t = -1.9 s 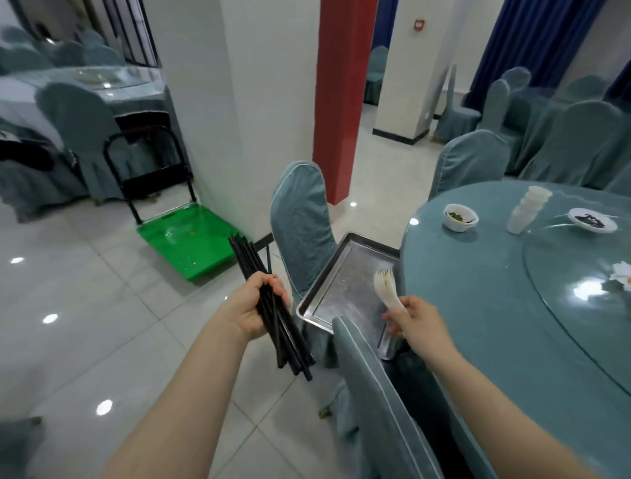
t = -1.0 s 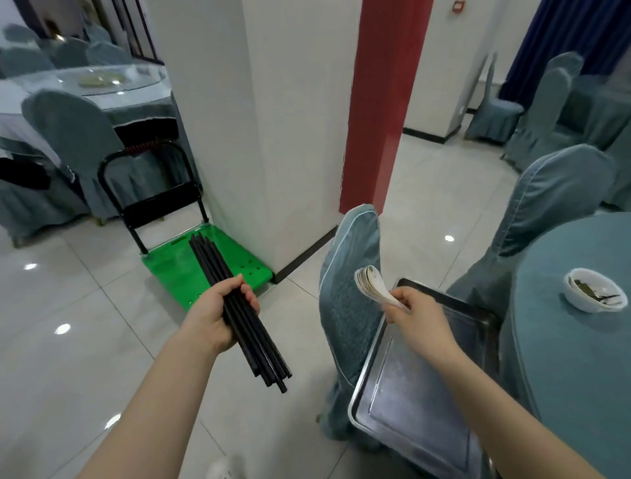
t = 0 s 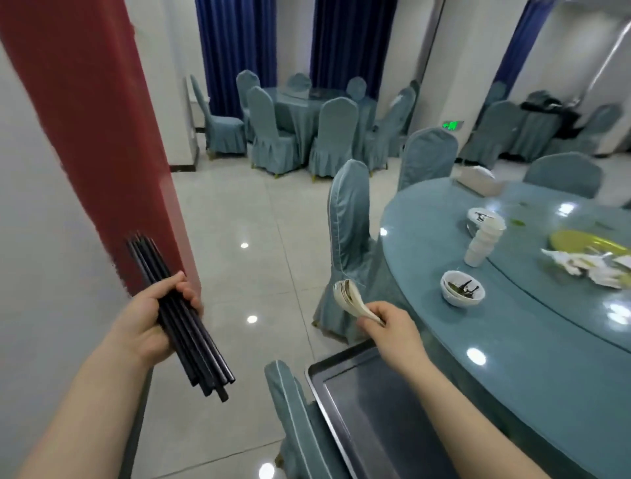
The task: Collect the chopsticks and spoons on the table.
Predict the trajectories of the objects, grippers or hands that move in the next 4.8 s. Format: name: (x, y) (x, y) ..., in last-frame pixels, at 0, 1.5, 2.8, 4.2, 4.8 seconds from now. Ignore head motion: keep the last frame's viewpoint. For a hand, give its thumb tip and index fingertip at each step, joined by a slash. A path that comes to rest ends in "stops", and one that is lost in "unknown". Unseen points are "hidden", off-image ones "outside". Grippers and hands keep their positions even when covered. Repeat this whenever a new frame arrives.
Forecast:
bundle of black chopsticks: (179, 316) (315, 171) (425, 228) (421, 232) (421, 232)
stack of white spoons: (355, 302) (374, 216) (443, 260) stops
left hand: (178, 285)/(181, 278) (327, 161)/(326, 161) (423, 225)/(424, 225) (409, 245)/(425, 246) (367, 284)/(377, 292)
right hand: (361, 321)/(357, 319) (373, 228)/(369, 227) (438, 270)/(449, 270) (376, 295)/(385, 297) (315, 348)/(312, 360)

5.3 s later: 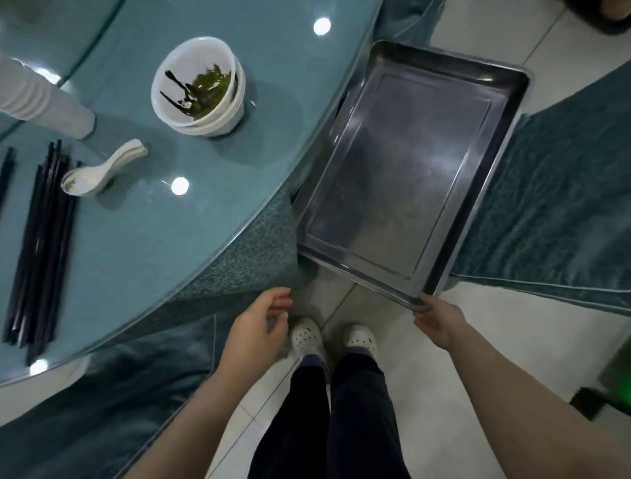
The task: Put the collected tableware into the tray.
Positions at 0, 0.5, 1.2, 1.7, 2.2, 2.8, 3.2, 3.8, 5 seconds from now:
steel tray: (406, 173) (410, 175) (580, 137) outside outside outside outside outside outside
stacked white bowls with green sauce: (198, 87) (198, 87) (198, 87) (198, 87) (198, 87) (198, 87) (198, 87) (198, 87) outside
left hand: (281, 315)/(290, 292) (302, 320)/(309, 297) (346, 294)/(340, 282) (253, 142)/(241, 117) outside outside outside (150, 5)/(161, 11) outside/(2, 115)
right hand: (417, 297)/(416, 303) (453, 300)/(458, 270) outside unknown

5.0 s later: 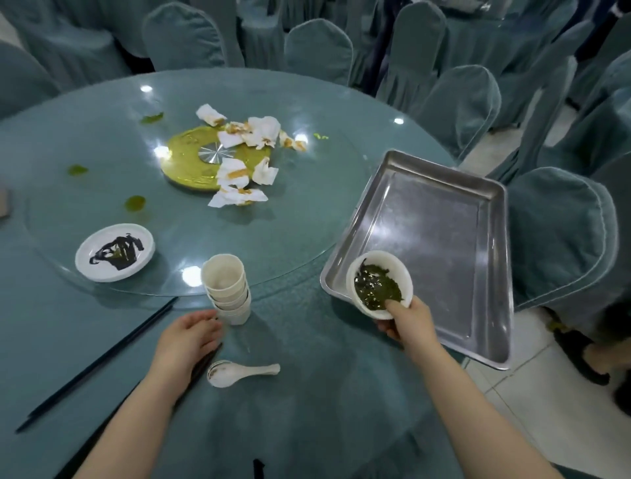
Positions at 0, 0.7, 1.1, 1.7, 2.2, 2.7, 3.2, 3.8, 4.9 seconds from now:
bundle of black chopsticks: (123, 415) (123, 415) (123, 415) (123, 415) (123, 415) (123, 415) (123, 415) (135, 389) (126, 369)
stack of white spoons: (240, 371) (240, 371) (240, 371) (240, 371) (240, 371) (240, 371) (241, 371) (246, 355) (251, 331)
stack of white cups: (228, 289) (245, 282) (351, 251) (424, 212) (371, 229) stops
left hand: (214, 323)/(216, 313) (268, 306)/(248, 280) (355, 281)/(350, 250) (362, 230)/(352, 211) (296, 235)/(296, 224) (217, 291)/(219, 279) (160, 376)/(135, 359) (157, 389)/(139, 350) (134, 382)/(110, 366)
right hand: (388, 305)/(387, 298) (402, 273)/(412, 262) (374, 288)/(380, 249) (411, 224)/(423, 212) (363, 234)/(368, 237) (360, 247)/(359, 235) (250, 375)/(257, 340) (253, 360)/(252, 357) (255, 346)/(248, 344)

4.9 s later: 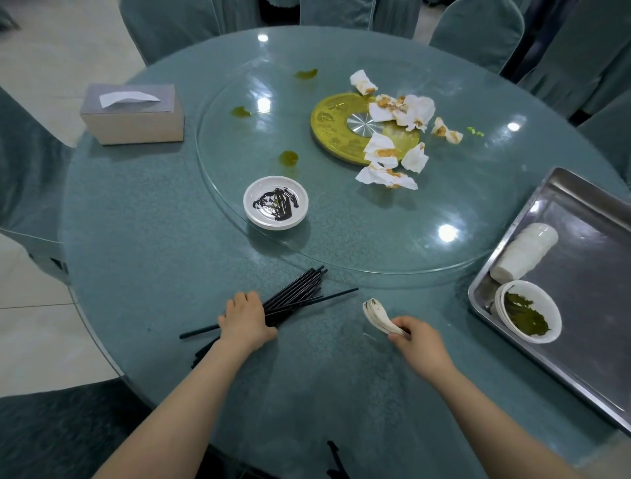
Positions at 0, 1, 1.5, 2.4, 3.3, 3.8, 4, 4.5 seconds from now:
bundle of black chopsticks: (266, 312) (271, 316) (266, 331) (366, 280) (544, 240) (608, 220) (579, 248) (569, 268)
stack of white spoons: (383, 318) (400, 337) (415, 341) (526, 309) (583, 345) stops
left hand: (275, 327)/(256, 305) (275, 327)/(262, 318) (276, 335)/(270, 323) (364, 290)/(360, 280) (547, 245)/(546, 243) (609, 227)/(615, 225) (584, 257)/(584, 253) (559, 280)/(559, 254)
right hand: (390, 336)/(386, 332) (410, 357)/(405, 352) (426, 362)/(418, 361) (530, 321)/(522, 311) (598, 328)/(604, 317) (585, 316)/(614, 297) stops

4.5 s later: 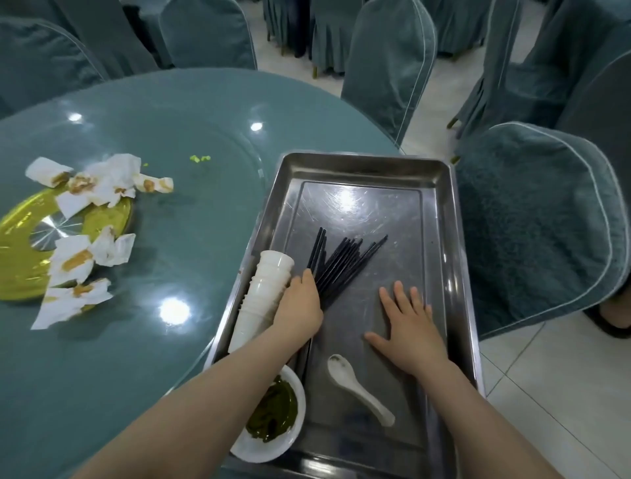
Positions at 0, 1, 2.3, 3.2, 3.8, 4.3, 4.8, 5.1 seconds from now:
small white dish with dark sauce: outside outside outside (236, 330) (399, 316) (392, 317) (403, 307) (403, 307)
glass turntable with yellow center: (55, 232) (57, 231) (67, 226) (54, 232) (59, 231) stops
left hand: (317, 306)/(308, 271) (90, 420)/(79, 391) outside (94, 394)/(108, 362) (210, 332)/(207, 296) (217, 324)/(213, 286) (161, 379)/(171, 344) (72, 397)/(94, 389)
right hand: (363, 330)/(384, 282) (229, 340)/(225, 310) outside/(37, 408) (231, 362)/(240, 366) (406, 346)/(407, 353) (401, 374)/(401, 357) (239, 374)/(236, 352) (138, 382)/(146, 361)

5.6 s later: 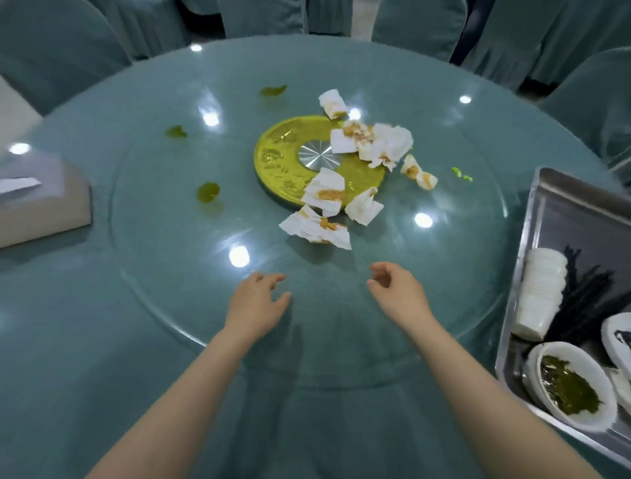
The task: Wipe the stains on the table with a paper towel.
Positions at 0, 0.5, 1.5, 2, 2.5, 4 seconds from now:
glass turntable with yellow center: (319, 156) (302, 152) (307, 151) (306, 147) (304, 144) (395, 173)
crumpled stained paper napkins: (357, 170) (333, 178) (344, 202) (345, 189) (333, 197) (585, 366)
left hand: (286, 290)/(282, 273) (245, 260)/(213, 224) (242, 234)/(234, 207) (236, 215)/(229, 188) (252, 213)/(246, 188) (471, 325)/(473, 286)
right hand: (370, 280)/(372, 267) (262, 209)/(299, 178) (313, 233)/(302, 215) (312, 206)/(313, 180) (326, 200)/(319, 182) outside

